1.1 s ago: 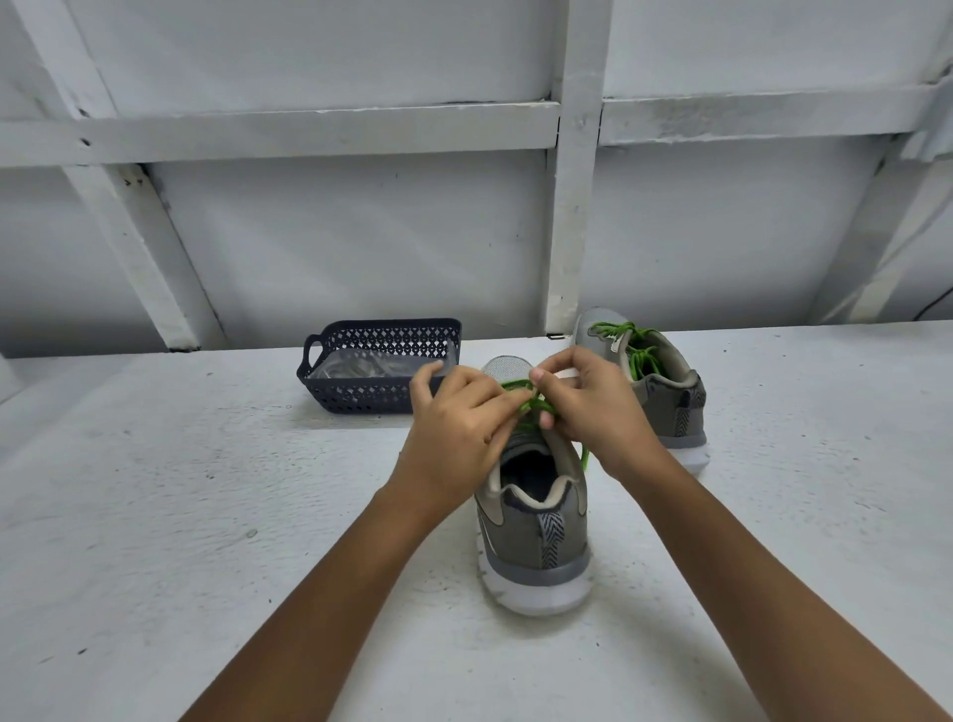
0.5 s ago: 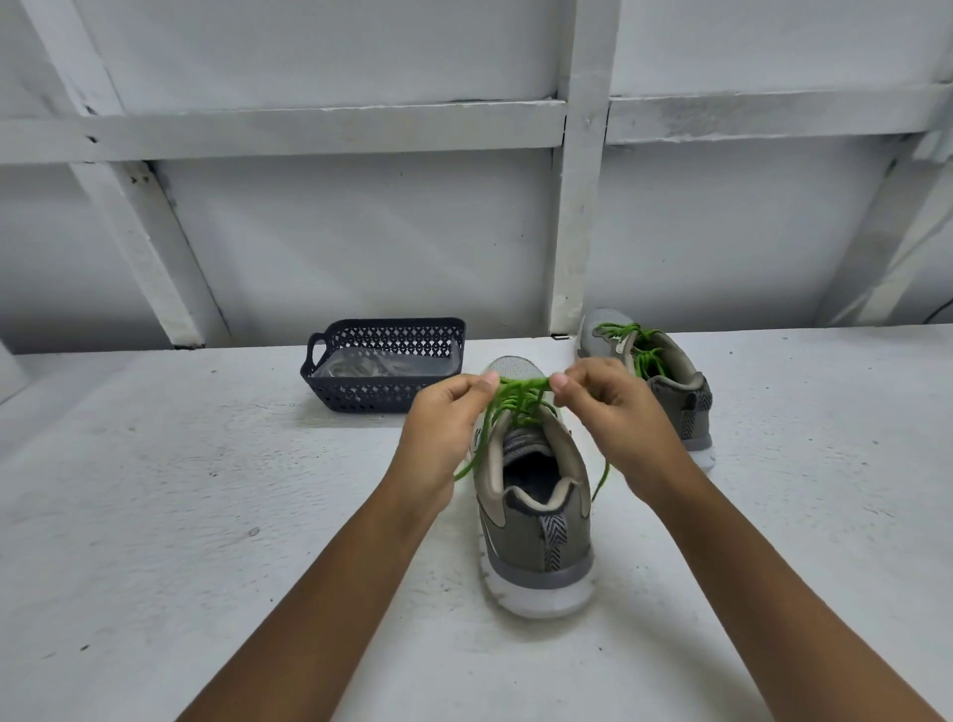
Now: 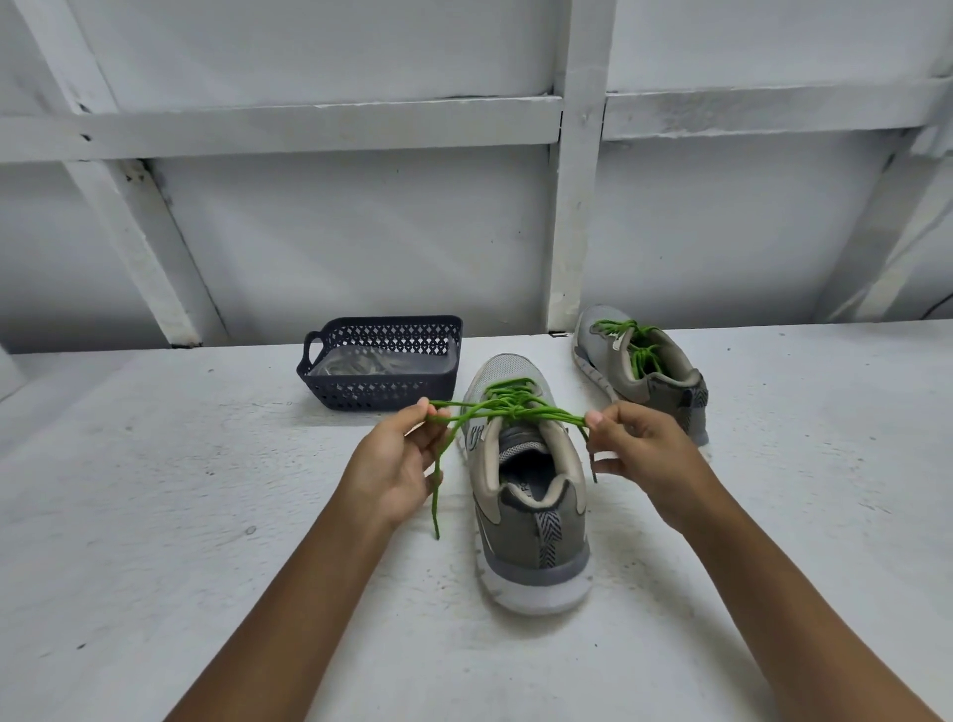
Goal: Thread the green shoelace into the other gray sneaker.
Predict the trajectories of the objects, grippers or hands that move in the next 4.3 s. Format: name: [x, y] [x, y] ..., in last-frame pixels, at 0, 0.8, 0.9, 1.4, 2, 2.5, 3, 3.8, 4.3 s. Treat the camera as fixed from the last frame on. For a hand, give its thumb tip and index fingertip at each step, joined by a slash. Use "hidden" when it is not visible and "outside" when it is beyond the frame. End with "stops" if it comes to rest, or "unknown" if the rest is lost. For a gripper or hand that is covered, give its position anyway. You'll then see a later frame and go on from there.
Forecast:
gray sneaker: [527, 491] [527, 491] [527, 491] [527, 491] [527, 491] [527, 491] [530, 493] [547, 393] [550, 386]
green shoelace: [512, 405] [513, 409] [514, 409] [514, 412] [524, 416] [520, 419] [520, 420] [541, 348] [546, 348]
left hand: [433, 399]/[440, 413] [432, 406]/[441, 417] [421, 392]/[412, 372] [479, 434]/[487, 440] [506, 378]/[510, 383] [522, 457]/[527, 447] [518, 441]/[498, 420] [533, 383]/[539, 372] [580, 380]/[510, 354]
right hand: [585, 410]/[593, 440] [587, 412]/[600, 419] [597, 399]/[605, 381] [550, 414]/[559, 424] [527, 440]/[541, 463] [555, 440]/[560, 443] [545, 424]/[548, 411] [565, 356]/[546, 345] [633, 357]/[646, 329]

